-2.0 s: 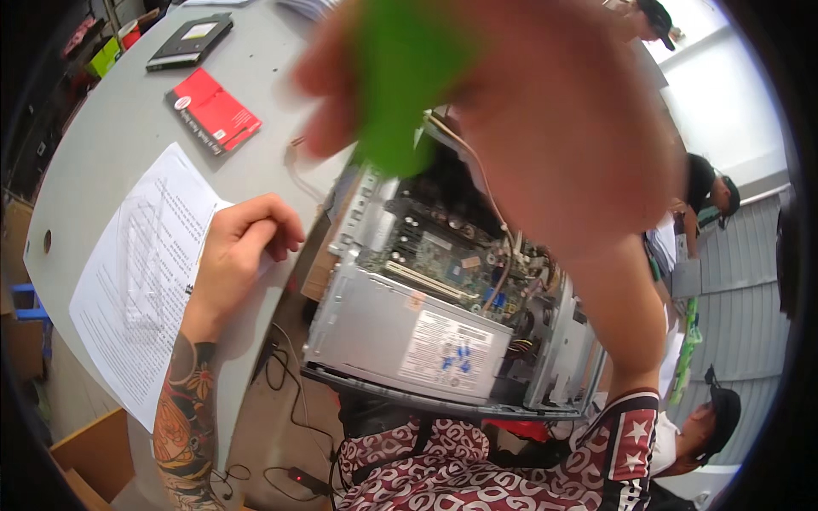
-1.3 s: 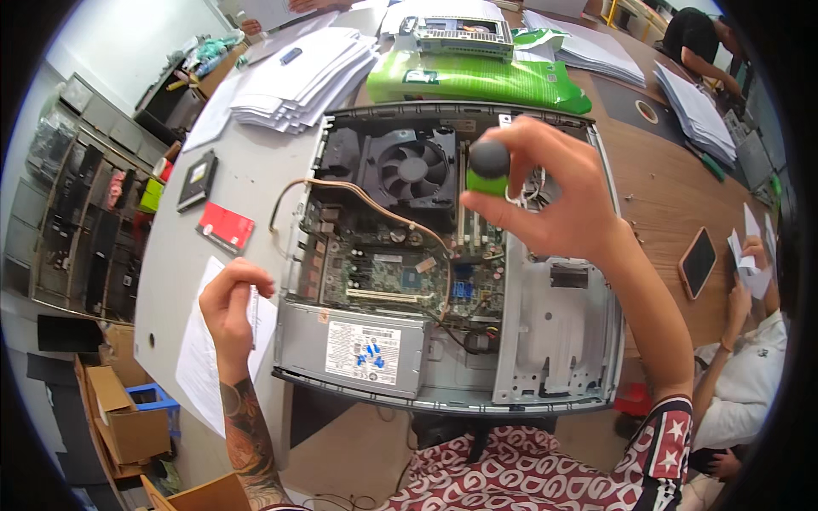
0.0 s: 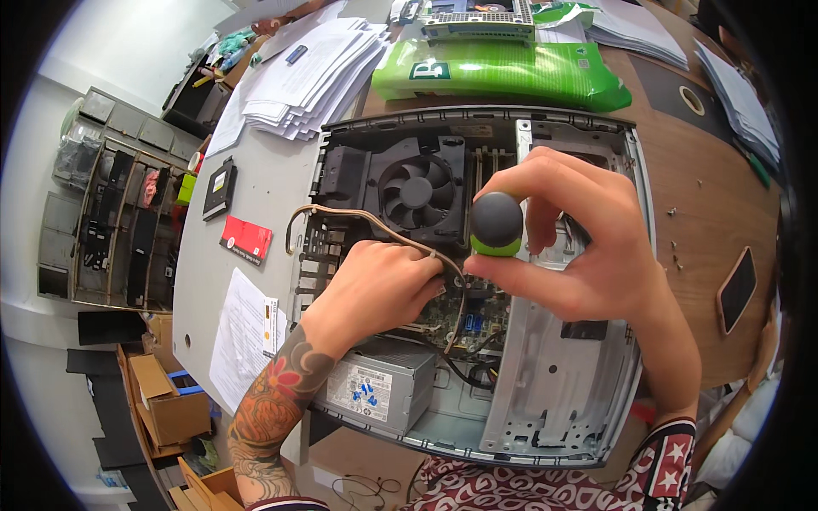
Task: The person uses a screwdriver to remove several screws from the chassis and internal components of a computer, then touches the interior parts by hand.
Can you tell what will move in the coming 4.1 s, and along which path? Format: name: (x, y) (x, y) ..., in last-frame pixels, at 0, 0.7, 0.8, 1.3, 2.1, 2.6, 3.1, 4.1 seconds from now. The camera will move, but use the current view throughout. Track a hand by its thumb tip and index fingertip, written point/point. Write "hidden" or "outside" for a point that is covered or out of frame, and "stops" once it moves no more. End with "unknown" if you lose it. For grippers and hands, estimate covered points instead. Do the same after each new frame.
green and black screwdriver: (495, 236) (494, 232) (494, 232) (500, 231) (497, 236) (495, 234) (463, 215) (424, 184)
left hand: (434, 288)/(430, 275) (433, 287)/(434, 273) (433, 287)/(434, 273) (427, 289)/(441, 265) (418, 293)/(449, 268) (433, 306)/(433, 292) (421, 333)/(421, 313) (390, 266)/(391, 258)
right hand: (486, 261)/(495, 212) (487, 258)/(497, 212) (489, 259)/(495, 214) (494, 256)/(500, 208) (494, 263)/(500, 210) (483, 262)/(497, 210) (454, 259)/(488, 197) (431, 227)/(449, 177)

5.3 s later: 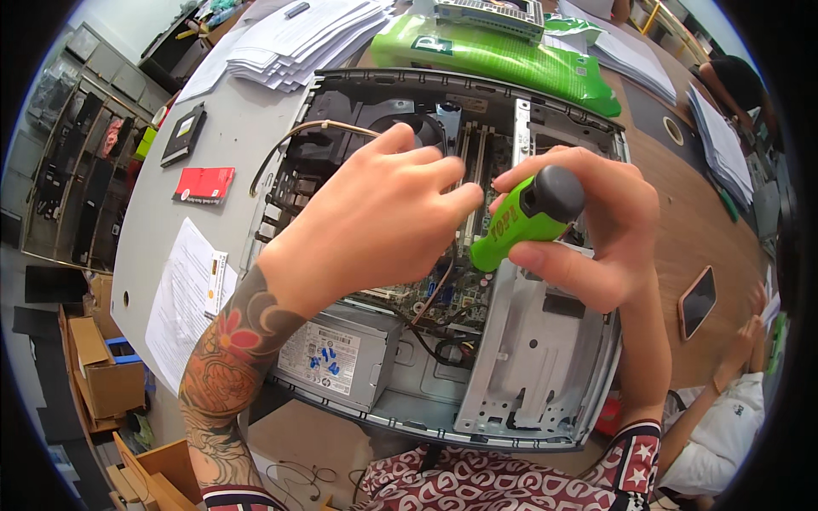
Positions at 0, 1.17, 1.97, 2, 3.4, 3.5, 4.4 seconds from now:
green and black screwdriver: (509, 230) (488, 227) (489, 222) (490, 223) (487, 230) (483, 236) (488, 230)
left hand: (442, 219)/(440, 212) (435, 239)/(425, 237) (437, 239)/(428, 234) stops
right hand: (523, 254)/(509, 183) (519, 249)/(496, 153) (523, 244)/(497, 151) (522, 246)/(495, 153) (505, 260)/(497, 161) (505, 261)/(486, 169) (503, 265)/(498, 170)

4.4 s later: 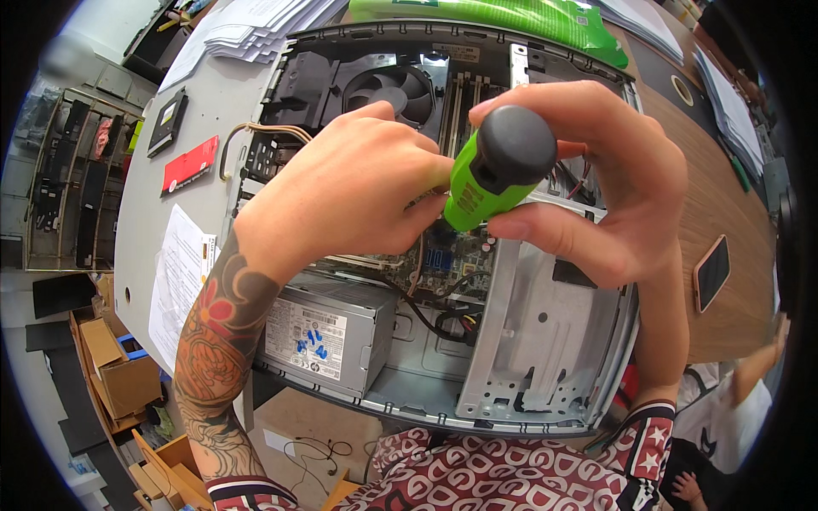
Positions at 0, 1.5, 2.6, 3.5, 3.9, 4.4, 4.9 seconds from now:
green and black screwdriver: (483, 188) (497, 50) (588, 82) (585, 74) (581, 76) (637, 83) (679, 92)
left hand: (435, 197)/(424, 196) (377, 202)/(381, 191) (413, 171)/(428, 129) (423, 151)/(424, 76) (414, 131)/(419, 75) (421, 149)/(447, 114) (449, 174)/(492, 146)
right hand: (504, 230)/(491, 113) (482, 90)/(520, 32) (557, 72)/(607, 34) (556, 75)/(611, 36) (552, 77)/(611, 36) (644, 50)/(668, 26) (696, 66)/(718, 50)

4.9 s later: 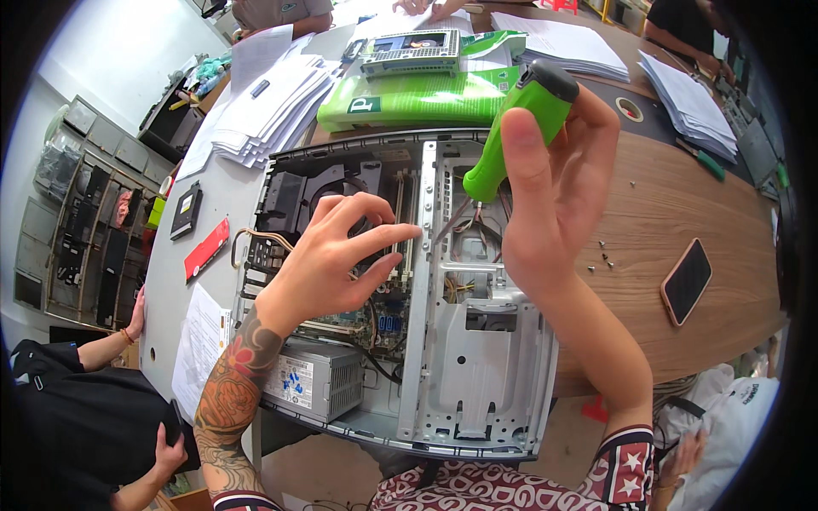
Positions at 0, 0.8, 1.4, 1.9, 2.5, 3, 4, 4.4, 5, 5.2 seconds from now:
green and black screwdriver: (496, 156) (459, 152) (364, 161) (395, 145) (338, 204) (424, 139) (406, 163) (388, 153) (383, 155) (320, 175)
left hand: (387, 257)/(412, 232) (408, 253)/(422, 241) (414, 254)/(424, 235) (418, 249)/(428, 230) (409, 253)/(412, 236) (411, 244)/(421, 228) (411, 243)/(424, 227) (410, 240)/(419, 227) (410, 240)/(419, 228) (414, 245)/(423, 228)
right hand: (499, 126)/(550, 80) (453, 99)/(490, 54) (285, 101)/(340, 122) (332, 69)/(369, 85) (261, 222)/(321, 216) (358, 93)/(393, 121) (347, 98)/(382, 121) (324, 90)/(356, 109) (311, 85)/(345, 95) (267, 165)/(303, 157)

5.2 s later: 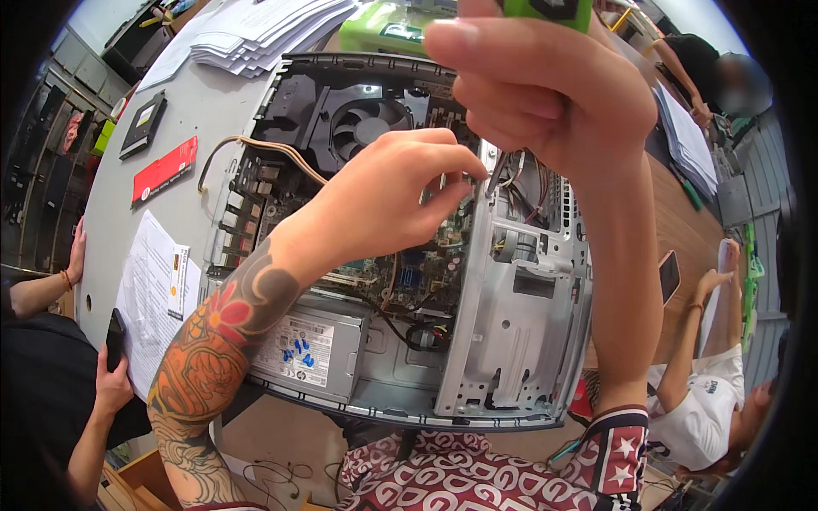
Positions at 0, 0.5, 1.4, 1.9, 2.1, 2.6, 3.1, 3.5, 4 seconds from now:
green and black screwdriver: (528, 70) (573, 77) (597, 97) (613, 103) (619, 105) (595, 99) (590, 86) (574, 91) (595, 98)
left hand: (465, 191)/(478, 175) (466, 197)/(485, 181) (458, 189)/(483, 177) (457, 189)/(485, 179) (463, 190)/(488, 180) (469, 191)/(494, 179) (494, 190)/(496, 187) (492, 185)/(490, 184) (498, 183)/(510, 177)
right hand: (434, 17)/(496, 37) (467, 11)/(509, 50) (490, 34)/(534, 67) (571, 13)/(606, 63) (588, 10)/(625, 67) (542, 2)/(583, 51) (519, 9)/(560, 50) (532, 7)/(566, 49) (598, 25)/(631, 71)

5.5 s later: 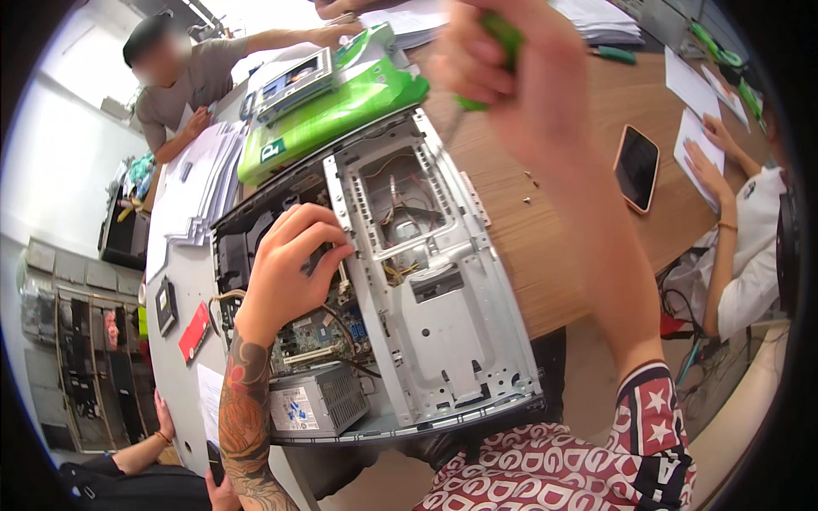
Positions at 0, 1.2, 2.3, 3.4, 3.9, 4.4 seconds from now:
green and black screwdriver: (486, 77) (283, 137) (292, 129) (306, 180) (298, 175) (290, 188)
left hand: (344, 250)/(338, 243) (315, 237)/(327, 240) (344, 252)/(348, 233) (363, 230)/(369, 220) (364, 216)/(375, 210) (363, 225)/(367, 218)
right hand: outside/(496, 28) (237, 166)/(265, 178) (234, 164)/(260, 165) (283, 81)/(289, 110) (251, 92)/(263, 119) (252, 108)/(263, 134)

